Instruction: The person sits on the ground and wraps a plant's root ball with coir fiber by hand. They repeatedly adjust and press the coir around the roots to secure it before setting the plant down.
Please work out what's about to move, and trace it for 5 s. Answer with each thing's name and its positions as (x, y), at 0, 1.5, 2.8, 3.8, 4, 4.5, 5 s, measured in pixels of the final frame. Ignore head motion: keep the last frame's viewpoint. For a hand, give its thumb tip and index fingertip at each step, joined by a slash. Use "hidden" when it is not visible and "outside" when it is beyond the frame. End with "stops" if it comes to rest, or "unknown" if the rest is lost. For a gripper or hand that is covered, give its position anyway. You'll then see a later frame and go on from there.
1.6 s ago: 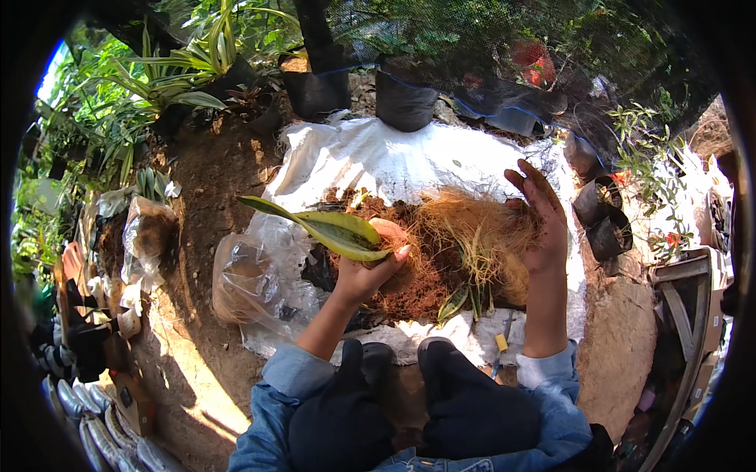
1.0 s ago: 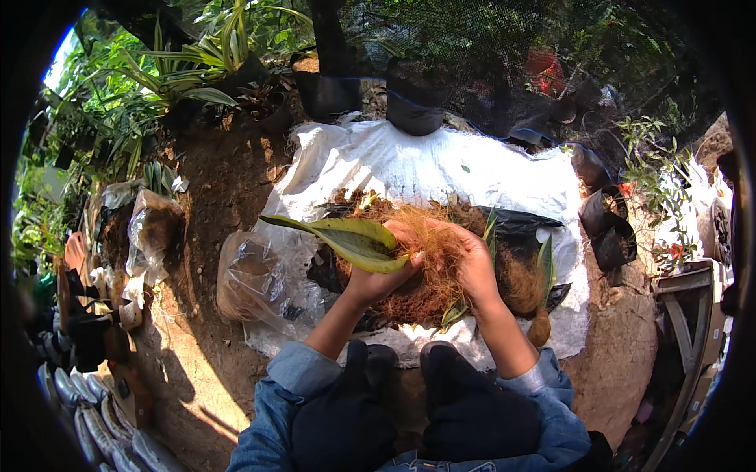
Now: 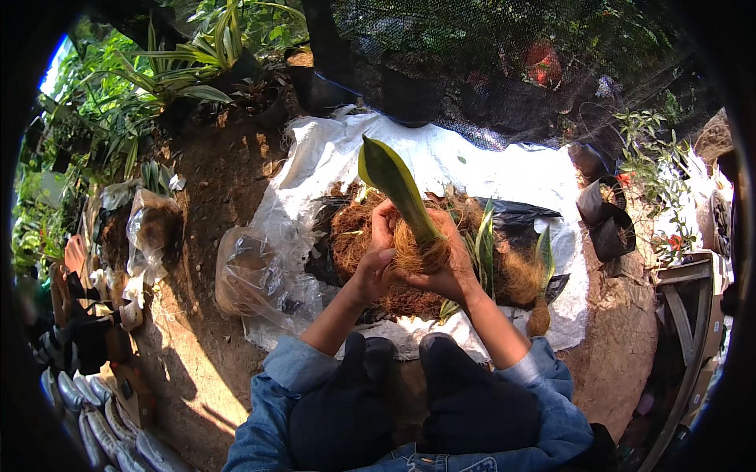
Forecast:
snake plant with yellow-edged leaf and root ball: (408, 210) (457, 205) (455, 205) (469, 254) (454, 264) (465, 230) (472, 214)
clump of brown coir fiber: (419, 251) (419, 237) (432, 223) (417, 223) (414, 227) (415, 230) (415, 234)
left hand: (387, 254)/(402, 202) (372, 228)/(384, 212) (401, 226)/(415, 229) (389, 220)/(400, 231) (388, 222)/(398, 237) (392, 228)/(403, 228) (374, 230)/(368, 215)
right hand: (399, 273)/(419, 211) (404, 259)/(424, 222) (407, 244)/(438, 209) (401, 248)/(432, 195) (396, 251)/(431, 197) (405, 247)/(417, 210) (418, 231)/(423, 217)

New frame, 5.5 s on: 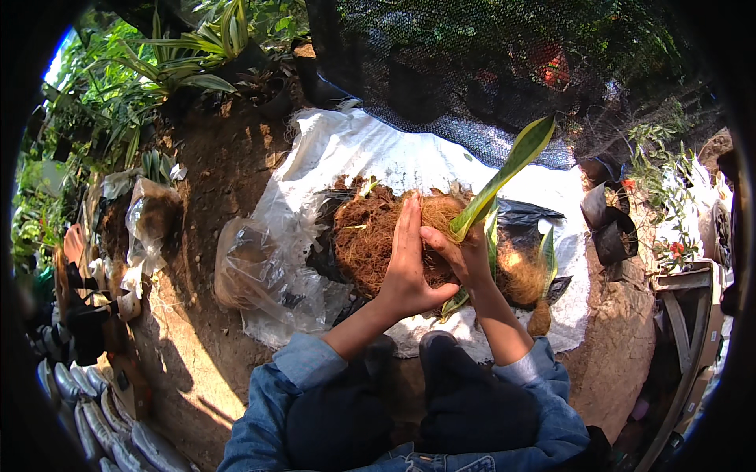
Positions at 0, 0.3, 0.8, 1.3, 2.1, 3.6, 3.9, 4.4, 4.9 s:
snake plant with yellow-edged leaf and root ball: (480, 205) (468, 206) (428, 205) (356, 182) (395, 181) (361, 178) (371, 187) (373, 176) (362, 177)
clump of brown coir fiber: (437, 222) (431, 225) (413, 246) (400, 226) (420, 250) (407, 221) (417, 228) (407, 220) (395, 215)
left hand: (450, 277)/(416, 203) (446, 269)/(415, 197) (443, 264)/(424, 214) (417, 241)/(401, 210) (386, 223)/(407, 210) (433, 230)/(416, 209) (442, 247)/(416, 192) (426, 228)/(414, 192) (417, 225)/(398, 194)
right hand: (424, 233)/(430, 209) (414, 248)/(418, 218) (441, 242)/(449, 183) (501, 204)/(483, 187) (448, 266)/(434, 213) (454, 245)/(443, 197) (450, 235)/(433, 209) (459, 215)/(427, 203) (443, 215)/(408, 220)

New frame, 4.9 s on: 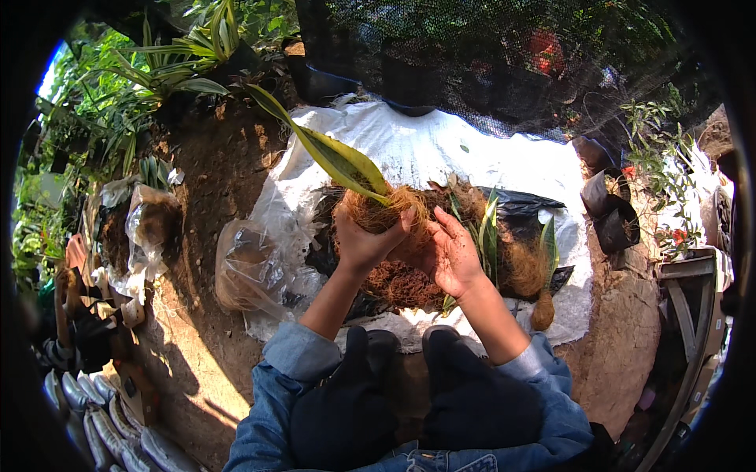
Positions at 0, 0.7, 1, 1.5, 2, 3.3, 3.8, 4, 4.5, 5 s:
snake plant with yellow-edged leaf and root ball: (354, 172) (412, 194) (411, 190) (353, 176) (339, 173) (339, 183) (338, 182) (342, 182) (348, 180) (355, 187)
clump of brown coir fiber: (390, 210) (413, 229) (418, 230) (392, 213) (383, 207) (380, 215) (380, 215) (380, 215) (381, 208) hidden
clump of brown coir fiber: (523, 265) (523, 265) (523, 265) (523, 265) (523, 265) (532, 269) (549, 247) (540, 237) (444, 236) (429, 231)
left hand: (412, 219)/(392, 188) (426, 257)/(422, 193) (434, 255)/(426, 204) (409, 210)/(390, 199) (397, 201)/(379, 189) (399, 214)/(380, 197) (399, 214)/(379, 203) (399, 213)/(381, 201) (410, 210)/(392, 196) (424, 220)/(399, 198)
right hand: (439, 208)/(404, 215) (452, 214)/(417, 217) (470, 203)/(418, 209) (442, 223)/(419, 220) (424, 238)/(408, 230) (512, 257)/(519, 249) (552, 258)/(552, 251) (550, 248)/(543, 237) (480, 218)/(444, 209) (441, 218)/(410, 205)

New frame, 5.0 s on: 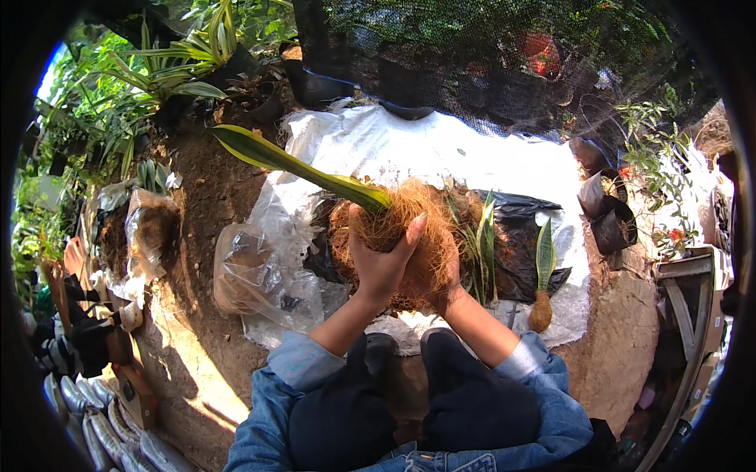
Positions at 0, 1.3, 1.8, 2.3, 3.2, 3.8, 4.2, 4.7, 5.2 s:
snake plant with yellow-edged leaf and root ball: (352, 191) (452, 173) (432, 197) (405, 192) (498, 181) (462, 206) (435, 228) (386, 220) (385, 208)
clump of brown coir fiber: (425, 234) (433, 239) (428, 240) (424, 247) (433, 214) (405, 229) (401, 232) (415, 255) (423, 242)
left hand: (421, 223)/(396, 201) (440, 303)/(354, 231) (419, 260)/(402, 244) (392, 241)/(379, 227) (418, 279)/(392, 244) (403, 265)/(359, 230) (393, 255)/(389, 214) (380, 241)/(384, 214) (381, 219)/(398, 201)
right hand: (438, 221)/(407, 209) (463, 204)/(425, 197) (454, 225)/(420, 215) (463, 246)/(426, 207) (436, 239)/(444, 204) (406, 269)/(421, 212) (406, 267)/(409, 218) (400, 287)/(400, 217) (444, 268)/(428, 182)

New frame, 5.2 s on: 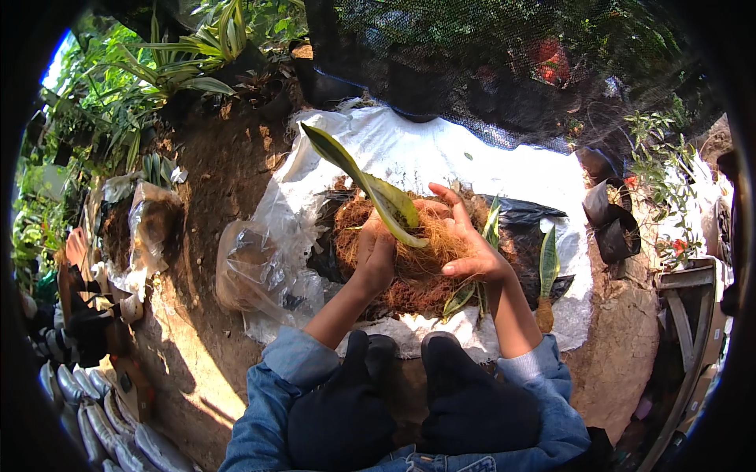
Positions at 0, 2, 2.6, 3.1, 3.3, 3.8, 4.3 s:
snake plant with yellow-edged leaf and root ball: (392, 210) (398, 208) (373, 215) (384, 228) (401, 243) (406, 245) (504, 176)
clump of brown coir fiber: (430, 245) (423, 260) (412, 249) (419, 268) (414, 272) (413, 274) (457, 217)
left hand: (388, 221)/(405, 204) (395, 227)/(417, 214) (375, 222)/(395, 214) (385, 230)/(400, 211) (398, 222)/(406, 195) (412, 214)/(435, 200) (451, 295)/(430, 218)
right hand: (450, 273)/(436, 185) (442, 225)/(441, 195) (418, 297)/(421, 259) (401, 308)/(413, 223) (399, 300)/(415, 225) (400, 287)/(416, 230) (439, 238)/(458, 199)

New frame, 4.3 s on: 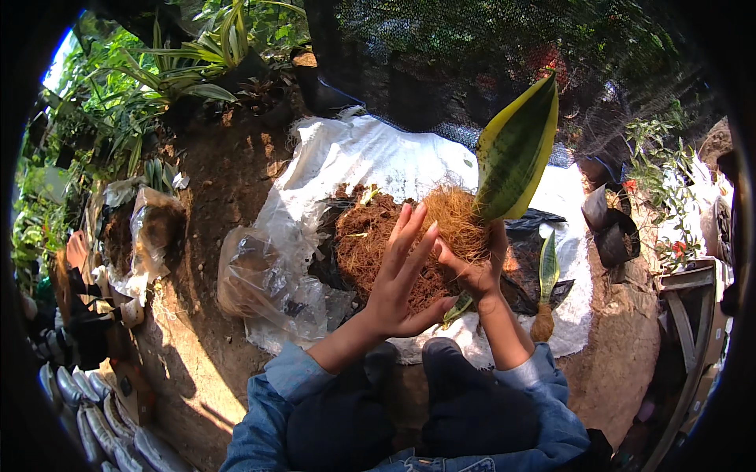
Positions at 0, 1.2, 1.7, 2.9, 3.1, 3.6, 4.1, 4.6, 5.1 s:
snake plant with yellow-edged leaf and root ball: (502, 183) (402, 222) (325, 205) (384, 223) (398, 224) (417, 216) (466, 191) (493, 190) (516, 177)
clump of brown coir fiber: (456, 224) (416, 260) (381, 232) (428, 258) (429, 261) (420, 261) (437, 242) (447, 245) (470, 228)
left hand: (451, 300)/(430, 225) (437, 287)/(416, 231) (396, 241)/(370, 208) (437, 281)/(424, 239) (441, 288)/(427, 241) (438, 292)/(430, 218) (437, 293)/(383, 214) (394, 258)/(415, 211) (423, 248)/(426, 229)
right hand: (438, 245)/(457, 207) (440, 291)/(462, 198) (497, 226)/(502, 191) (440, 278)/(421, 216) (442, 286)/(426, 222) (449, 264)/(427, 223) (482, 228)/(461, 207) (482, 228)/(456, 217) (504, 216)/(475, 199)

